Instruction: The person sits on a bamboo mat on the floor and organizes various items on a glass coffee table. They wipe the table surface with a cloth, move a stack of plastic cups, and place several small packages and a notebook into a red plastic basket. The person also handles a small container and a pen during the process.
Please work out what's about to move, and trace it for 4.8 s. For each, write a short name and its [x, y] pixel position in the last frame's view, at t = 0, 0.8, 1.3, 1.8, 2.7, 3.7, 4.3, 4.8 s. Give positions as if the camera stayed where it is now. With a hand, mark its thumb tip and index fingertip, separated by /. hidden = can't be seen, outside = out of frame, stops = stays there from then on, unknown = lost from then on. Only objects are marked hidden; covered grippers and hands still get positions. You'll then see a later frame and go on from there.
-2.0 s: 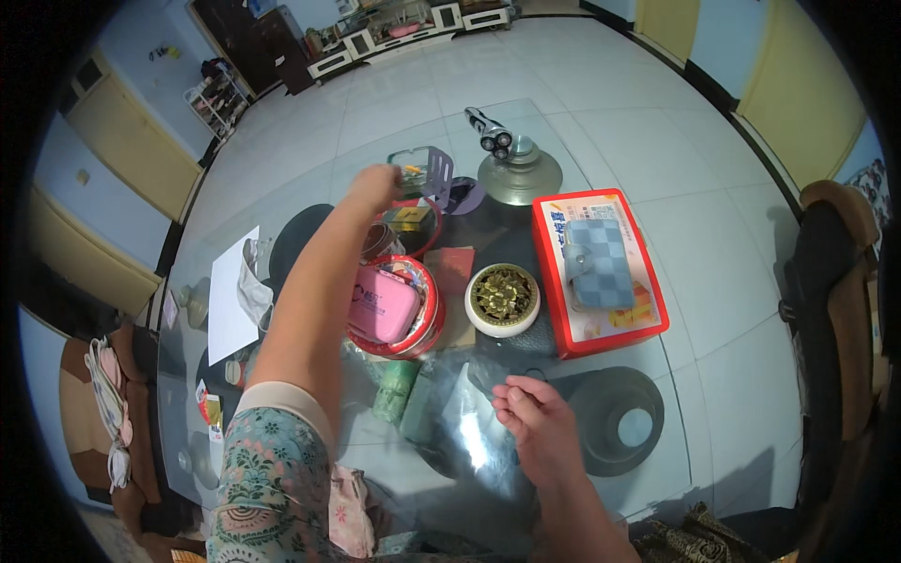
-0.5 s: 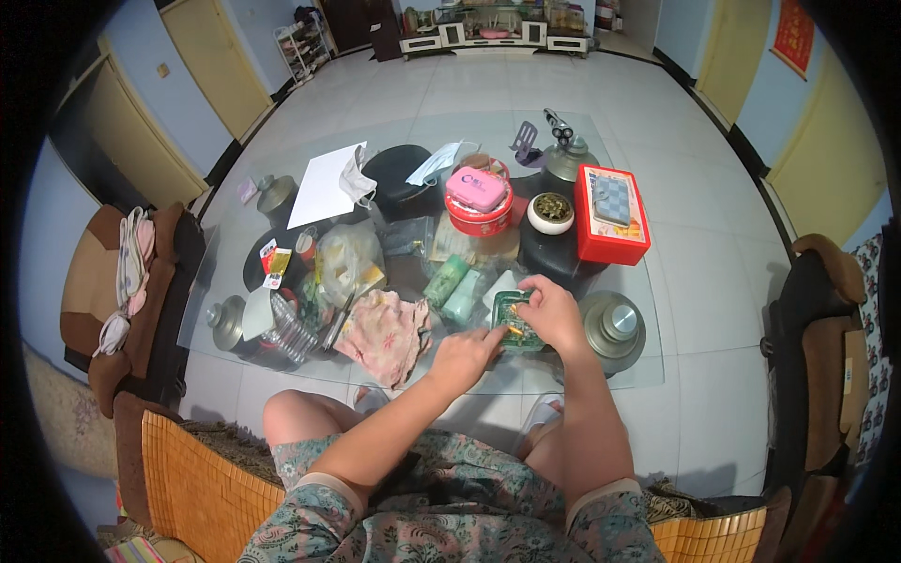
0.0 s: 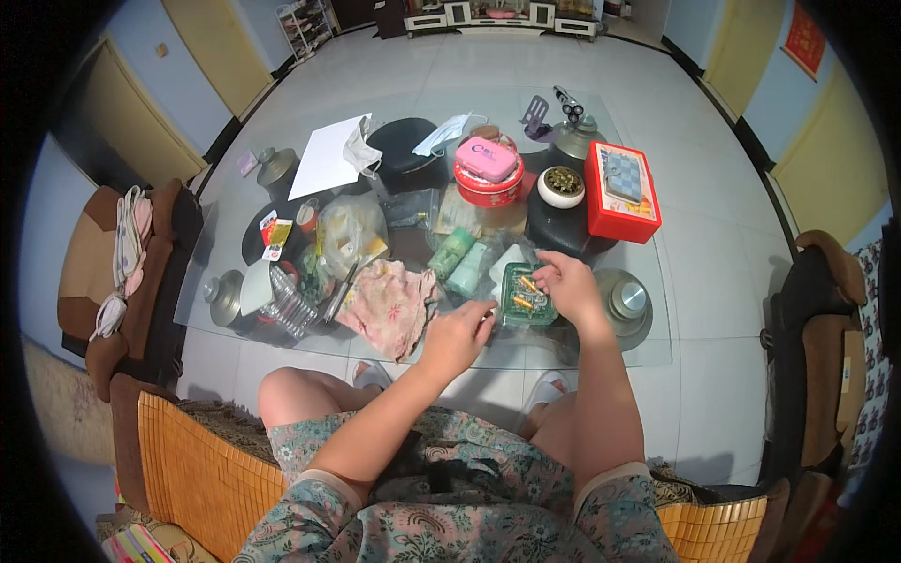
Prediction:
green glass ashtray: [529, 294] [526, 294] [526, 294] [529, 294] [575, 277] stops
pink patterned cloth: [389, 307] [389, 307] [409, 287] [431, 284] [455, 264] [462, 267] [462, 260] [444, 286]
left hand: [492, 322]/[493, 306] [473, 330]/[478, 317] [457, 319]/[444, 280] [395, 286]/[377, 256] [481, 283]/[501, 263] [489, 287]/[509, 269] [488, 278]/[509, 262] [466, 303]/[492, 280]
right hand: [549, 274]/[538, 255] [541, 274]/[542, 240] [542, 281]/[551, 242] [537, 334]/[548, 255] [567, 316]/[599, 248] [552, 268]/[572, 227] [542, 268]/[548, 235] [521, 324]/[515, 308]

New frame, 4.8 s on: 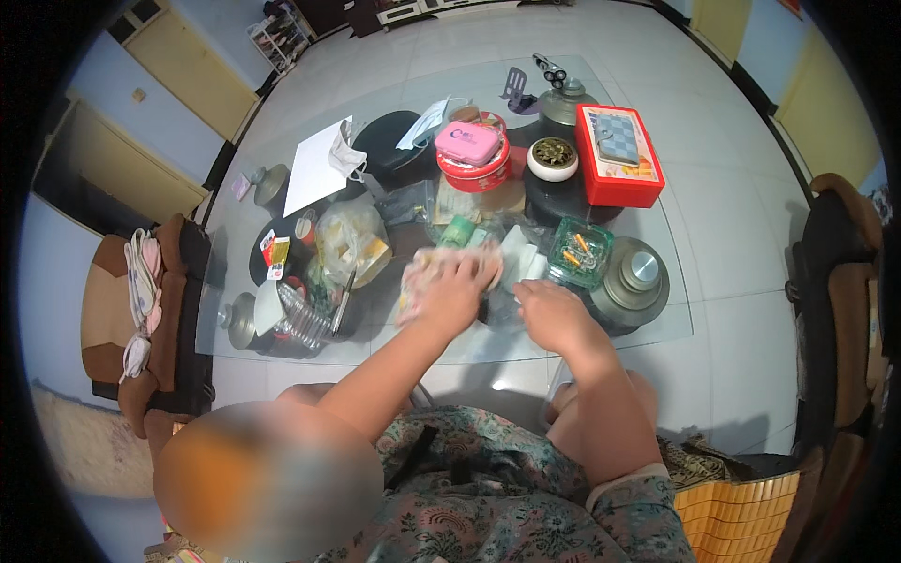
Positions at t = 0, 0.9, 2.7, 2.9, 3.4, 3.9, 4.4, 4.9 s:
pink patterned cloth: [445, 279] [415, 322] [403, 291] [417, 249] [404, 263] [393, 297] [412, 287] [416, 279]
left hand: [469, 294]/[493, 267] [440, 338]/[466, 314] [425, 304]/[441, 282] [443, 255]/[455, 233] [435, 261]/[441, 239] [423, 304]/[429, 267] [438, 294]/[450, 260] [444, 289]/[461, 259]
right hand: [527, 310]/[519, 293] [517, 303]/[513, 278] [517, 325]/[516, 296] stops

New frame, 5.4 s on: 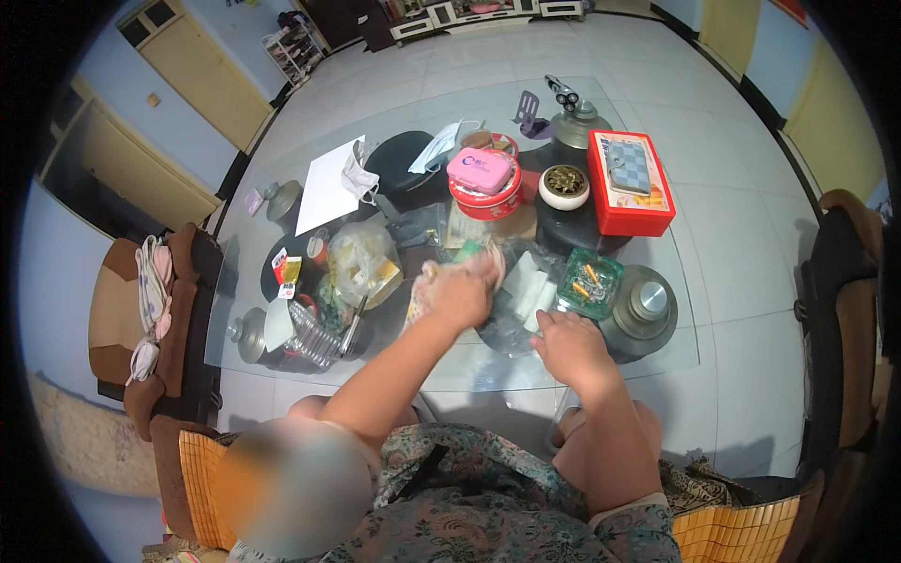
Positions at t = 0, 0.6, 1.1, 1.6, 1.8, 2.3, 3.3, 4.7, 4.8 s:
pink patterned cloth: [455, 284] [480, 297] [447, 326] [472, 364] [460, 360] [451, 352] [473, 259] [327, 259] [327, 259]
black and clear pen: [353, 327] [353, 327] [353, 327] [353, 327] [340, 321] [305, 305] [256, 338] stops
left hand: [479, 295]/[493, 270] [512, 310]/[526, 288] [478, 325]/[488, 292] [460, 350]/[447, 316] [377, 327]/[360, 310] [319, 323]/[320, 317] [260, 336]/[267, 324] [268, 337]/[270, 328] [267, 337]/[271, 328]
right hand: [535, 342]/[542, 319] [536, 334]/[546, 325] [543, 335]/[548, 319] [491, 337]/[486, 305] [461, 371]/[453, 322] [444, 386]/[437, 329] [454, 265]/[460, 233] [304, 282]/[306, 265] [294, 268]/[294, 255]

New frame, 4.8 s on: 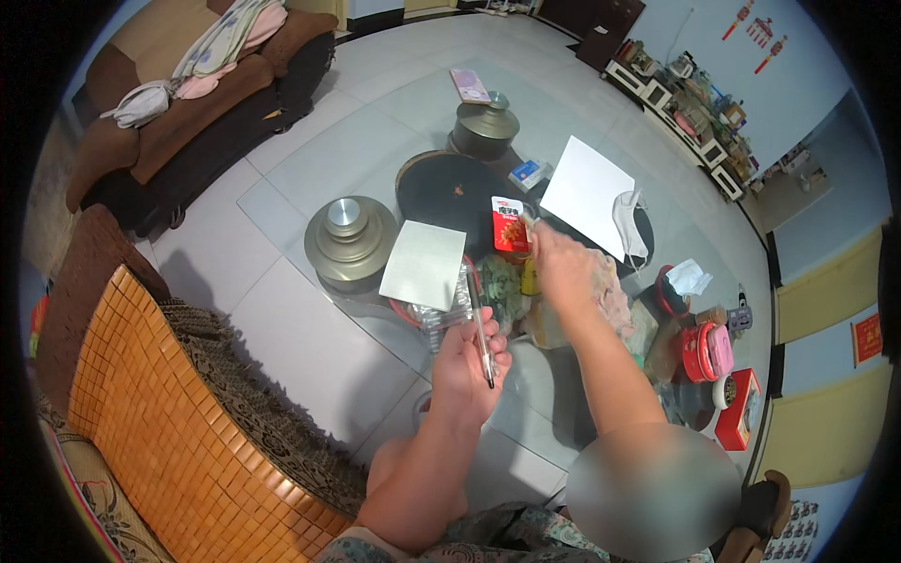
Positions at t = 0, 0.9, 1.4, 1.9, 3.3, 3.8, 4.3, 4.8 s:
pink patterned cloth: [598, 293] [598, 293] [598, 293] [598, 293] [597, 449] [615, 465] [640, 487] [655, 491]
black and clear pen: [479, 321] [494, 321] [558, 346] [591, 360] [509, 358] [524, 377] [573, 399] [599, 396]
yellow sachet: [529, 225] [531, 216] [638, 309] [676, 368] stops
red and white snack packet: [508, 224] [513, 222] [621, 311] hidden [659, 367] stops
left hand: [473, 321]/[487, 313] [489, 320]/[498, 310] [541, 335]/[551, 323] [571, 350]/[583, 340] [497, 341]/[511, 330] [521, 356]/[532, 353] [555, 402]/[561, 389] [572, 402]/[586, 390]
right hand: [531, 246]/[538, 231] [532, 242]/[527, 215] [635, 341]/[639, 322] [633, 357]/[656, 325] [568, 468]/[601, 432] [580, 479]/[621, 451] [616, 502]/[638, 477] [634, 496]/[661, 476]

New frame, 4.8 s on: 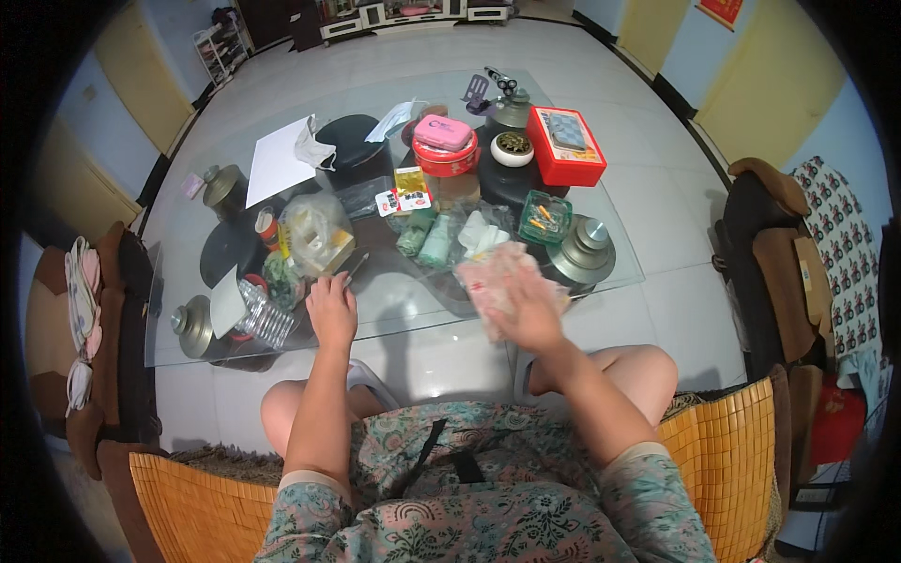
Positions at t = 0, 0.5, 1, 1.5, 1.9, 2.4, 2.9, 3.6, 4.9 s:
pink patterned cloth: [507, 287] [525, 286] [390, 275] [318, 297] [304, 287] stops
black and clear pen: [353, 269] [356, 272] [301, 262] [263, 325] [258, 307] [258, 315] stops
small white notepad: [227, 303] [227, 303] [227, 303] [227, 303] [227, 303] [227, 303] [225, 336] [207, 276] [245, 275]
red plastic basket: [249, 308] [249, 308] [249, 308] [249, 308] [249, 308] [249, 308] [249, 308] hidden [240, 351]
clear pack of cotton swabs: [265, 315] [265, 315] [265, 315] [265, 315] [265, 315] [265, 315] [265, 315] [265, 315] [268, 352]
left hand: [348, 291]/[346, 274] [351, 292]/[349, 277] [304, 284]/[302, 271] [271, 343]/[265, 333] [266, 331]/[260, 320] [241, 340]/[248, 339] [230, 364]/[227, 361] [200, 318]/[201, 314] [253, 379]/[256, 375]
right hand: [495, 309]/[510, 270] [521, 309]/[528, 274] [388, 298]/[392, 260] [317, 318]/[315, 276] [309, 311]/[295, 284] stops

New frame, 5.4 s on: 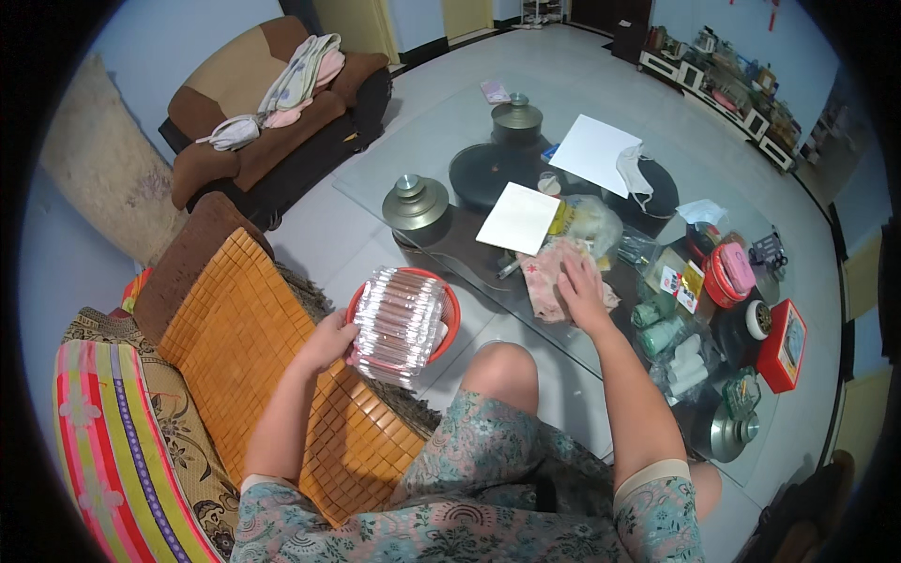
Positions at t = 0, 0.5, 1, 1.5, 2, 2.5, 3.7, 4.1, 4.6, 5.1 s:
red plastic basket: [404, 318] [631, 333] [654, 337] [686, 347] stops
clear pack of cotton swabs: [397, 325] [613, 334] [643, 350] [659, 352] [664, 283] [669, 363] [660, 368] [671, 382] stops
left hand: [358, 325]/[366, 322] [571, 317]/[574, 318] [603, 341]/[592, 309] [635, 362]/[674, 337] [636, 259]/[639, 244] [654, 336]/[660, 334] [621, 366]/[623, 336] [641, 387]/[644, 348] [635, 367]/[633, 342] [633, 357]/[630, 337]
right hand: [557, 282]/[564, 260] [668, 364]/[654, 346] [648, 393]/[640, 392] [687, 377]/[670, 371] [696, 373]/[680, 351] [687, 384]/[683, 358] [681, 390]/[687, 366] [676, 391]/[681, 368] [671, 395]/[678, 368] [682, 397]/[685, 370]

